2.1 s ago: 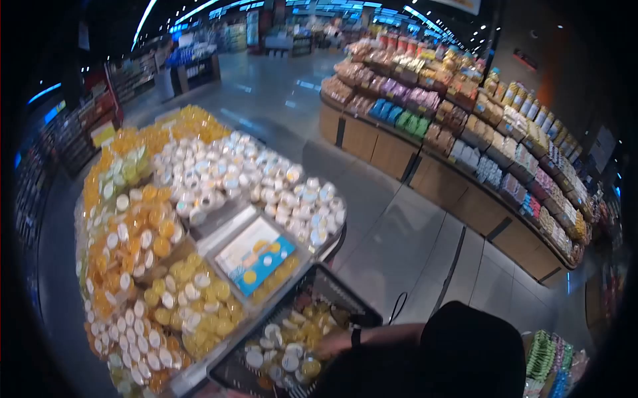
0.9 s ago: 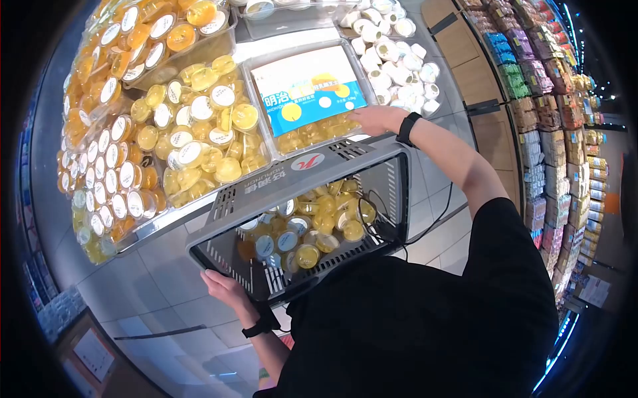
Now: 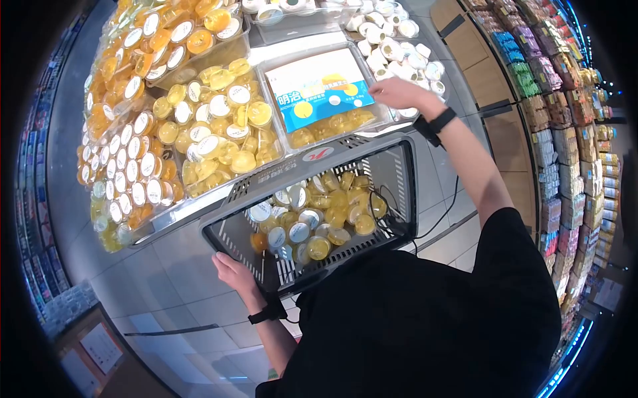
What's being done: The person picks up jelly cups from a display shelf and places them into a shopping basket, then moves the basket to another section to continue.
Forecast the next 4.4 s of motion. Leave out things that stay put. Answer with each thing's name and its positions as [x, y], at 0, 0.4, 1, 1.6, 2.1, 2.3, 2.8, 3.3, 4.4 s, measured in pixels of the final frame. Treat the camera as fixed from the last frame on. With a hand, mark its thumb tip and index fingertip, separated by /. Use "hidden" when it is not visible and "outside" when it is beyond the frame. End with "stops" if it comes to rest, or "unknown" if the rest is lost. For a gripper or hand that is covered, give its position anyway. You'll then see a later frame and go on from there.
yellow jelly cup: hidden hidden hidden [340, 227] [292, 68] [279, 71] stops
right hand: [379, 96]/[371, 94] [349, 232]/[343, 214] [356, 224]/[350, 217] [344, 222]/[347, 209] [291, 71]/[287, 59] [283, 77]/[278, 66] [278, 83]/[276, 69] [320, 237]/[314, 222] [326, 211]/[322, 194]

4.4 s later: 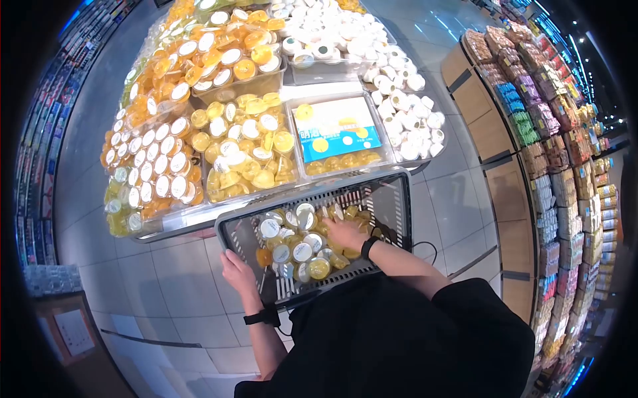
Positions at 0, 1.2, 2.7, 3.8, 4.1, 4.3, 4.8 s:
yellow jelly cup: hidden hidden hidden hidden hidden [357, 133] [360, 97]
right hand: [330, 235]/[328, 220] [325, 106]/[336, 108] [308, 236]/[303, 215] [354, 116]/[337, 98] [359, 132]/[343, 113] [357, 138]/[345, 123] [360, 104]/[359, 93]

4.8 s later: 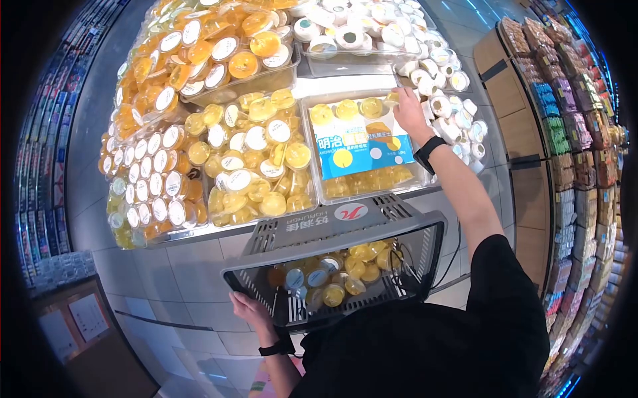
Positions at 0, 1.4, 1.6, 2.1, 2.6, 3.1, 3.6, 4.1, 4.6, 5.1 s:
gray shopping basket: [337, 265] [333, 277] [333, 277] [339, 276] [333, 282] [340, 271] [328, 274] [327, 273] [328, 274] [333, 276]
yellow jelly cup: hidden hidden hidden [354, 259] [392, 257] [369, 142] [324, 138] stops
yellow jelly cup: hidden hidden hidden [370, 276] [403, 284] [394, 165] [344, 151] [352, 138] [357, 131] [351, 131]
left hand: [236, 292]/[242, 293] [236, 293]/[244, 296] [236, 294]/[243, 295] [237, 298]/[237, 290] [238, 306]/[244, 306] [235, 298]/[240, 293] [236, 293]/[243, 295] [237, 293]/[244, 297] [238, 293]/[244, 296] [236, 294]/[241, 293]
right hand: [394, 109]/[395, 94] [336, 248]/[349, 215] [338, 249]/[346, 221] [359, 258]/[353, 243] [406, 259]/[385, 241] [368, 152]/[368, 122] [321, 146]/[327, 124] [330, 146]/[346, 126] [355, 140]/[365, 118] [369, 221]/[373, 210]

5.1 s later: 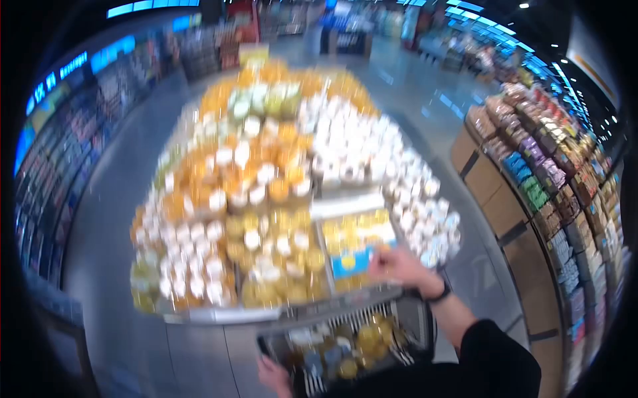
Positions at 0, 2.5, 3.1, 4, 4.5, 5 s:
yellow jelly cup: hidden hidden [388, 243] [369, 238] stops
yellow jelly cup: hidden hidden [402, 249] [385, 237] stops

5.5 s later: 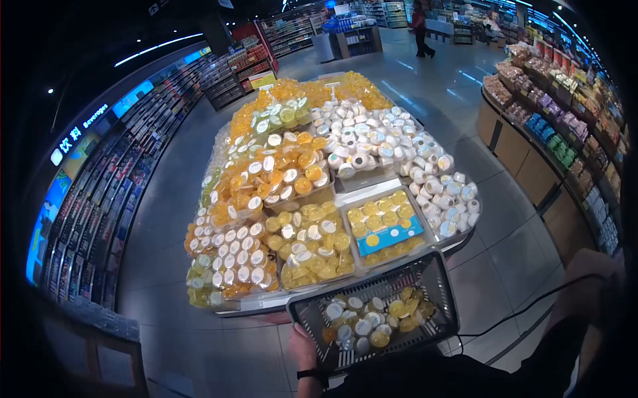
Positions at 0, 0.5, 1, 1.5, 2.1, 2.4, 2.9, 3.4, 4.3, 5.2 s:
yellow jelly cup: hidden hidden hidden hidden hidden hidden hidden [374, 299] [366, 242] [364, 245]
yellow jelly cup: hidden hidden hidden hidden hidden hidden hidden [388, 290] [378, 242] [385, 233]

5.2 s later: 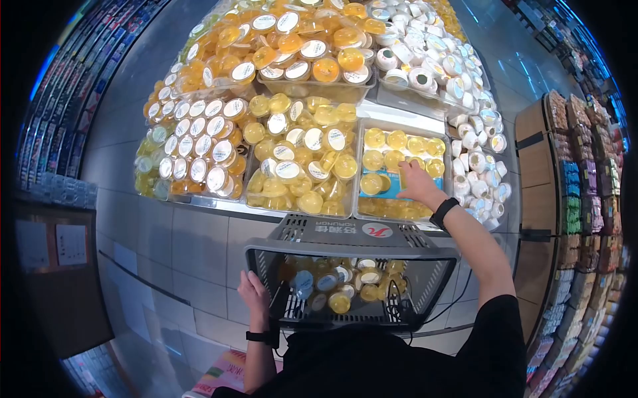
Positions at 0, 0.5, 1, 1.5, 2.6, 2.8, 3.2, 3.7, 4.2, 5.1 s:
yellow jelly cup: hidden hidden hidden hidden [445, 184] [422, 172] [411, 184] [414, 189] stops
yellow jelly cup: hidden hidden hidden hidden [440, 212] [437, 191] [438, 191] [438, 191] [434, 191] [436, 197]
right hand: [398, 198]/[400, 166] [399, 191]/[397, 170] [401, 328]/[383, 317] [366, 285]/[366, 262] [441, 201]/[448, 177] [429, 184]/[422, 171] [406, 196]/[403, 188] [435, 196]/[440, 182] [421, 198]/[424, 179] [357, 297]/[356, 284]

